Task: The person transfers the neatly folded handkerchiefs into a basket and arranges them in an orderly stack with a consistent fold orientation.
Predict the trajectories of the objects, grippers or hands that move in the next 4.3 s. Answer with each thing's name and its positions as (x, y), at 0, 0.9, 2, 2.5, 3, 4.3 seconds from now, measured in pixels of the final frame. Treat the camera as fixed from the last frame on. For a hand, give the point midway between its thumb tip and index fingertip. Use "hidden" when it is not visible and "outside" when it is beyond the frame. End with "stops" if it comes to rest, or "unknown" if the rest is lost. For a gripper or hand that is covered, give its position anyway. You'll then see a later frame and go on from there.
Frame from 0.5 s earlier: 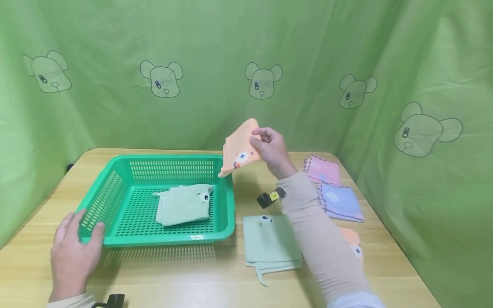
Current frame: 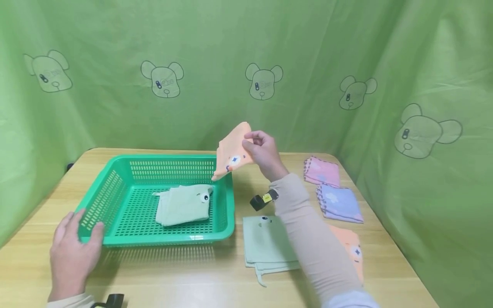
orange bear handkerchief: (233, 150) (220, 153) (207, 160) (202, 164) (197, 167) (186, 176)
right hand: (255, 140) (242, 143) (229, 148) (223, 151) (219, 154) (205, 162)

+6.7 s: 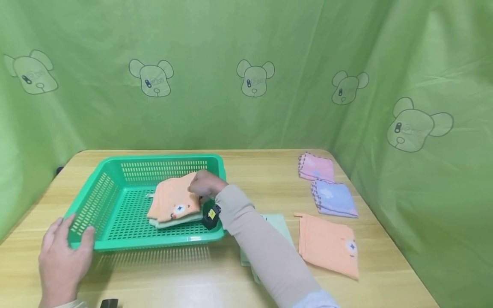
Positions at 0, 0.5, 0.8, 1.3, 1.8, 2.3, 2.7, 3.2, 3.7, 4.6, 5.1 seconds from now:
right hand: (206, 188) (203, 189) (201, 188) (202, 186) (201, 175) (208, 163) (215, 154) (236, 141) (273, 140) (322, 150) (339, 163)

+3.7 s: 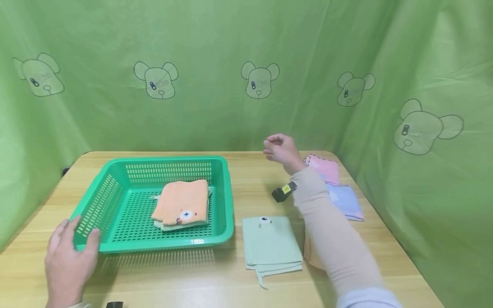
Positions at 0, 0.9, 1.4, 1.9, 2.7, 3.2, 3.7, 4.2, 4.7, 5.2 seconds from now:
pink handkerchief with dark trim: (324, 169) (324, 169) (324, 169) (324, 169) (321, 169) (320, 168) (319, 167) (319, 165) (319, 163) (315, 161)
right hand: (277, 141) (327, 152) (344, 165) (349, 177) (346, 175) unknown

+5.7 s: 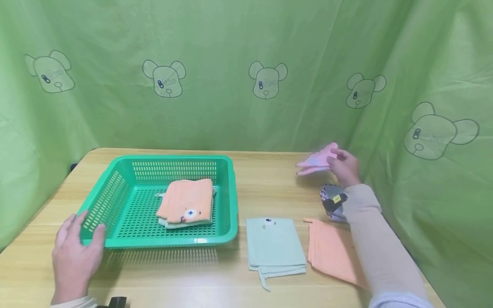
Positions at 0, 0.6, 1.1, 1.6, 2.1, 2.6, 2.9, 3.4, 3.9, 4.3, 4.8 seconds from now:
pink handkerchief with dark trim: (319, 160) (310, 156) (298, 154) (287, 153) (279, 153) (267, 149) (259, 148) (247, 146) (231, 145) (221, 147) (205, 152)
right hand: (341, 154) (333, 149) (321, 147) (309, 145) (299, 144) (288, 142) (280, 141) (268, 138) (253, 137) (243, 139) (226, 141)

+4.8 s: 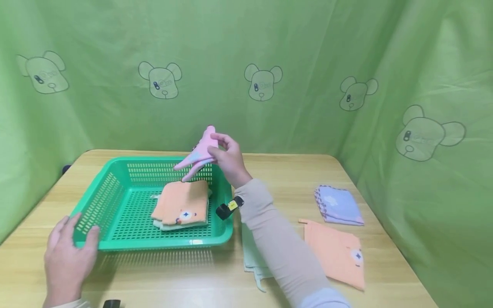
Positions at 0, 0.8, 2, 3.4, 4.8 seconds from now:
pink handkerchief with dark trim: (201, 153) (183, 170) (178, 189) (183, 192) (185, 192)
right hand: (222, 142) (204, 158) (201, 186) (209, 188) (247, 167)

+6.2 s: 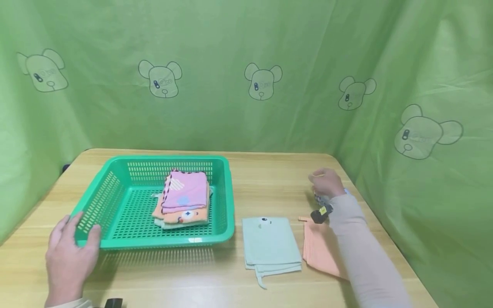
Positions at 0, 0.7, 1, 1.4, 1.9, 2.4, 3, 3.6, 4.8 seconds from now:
blue handkerchief with dark trim: (322, 200) (322, 200) (332, 202) (329, 200) (327, 193) (324, 189) (321, 184) (311, 179) (293, 170)
right hand: (323, 175) (353, 194) (357, 202) (358, 205) (351, 188) (344, 177) (340, 173) (331, 168) (312, 158)

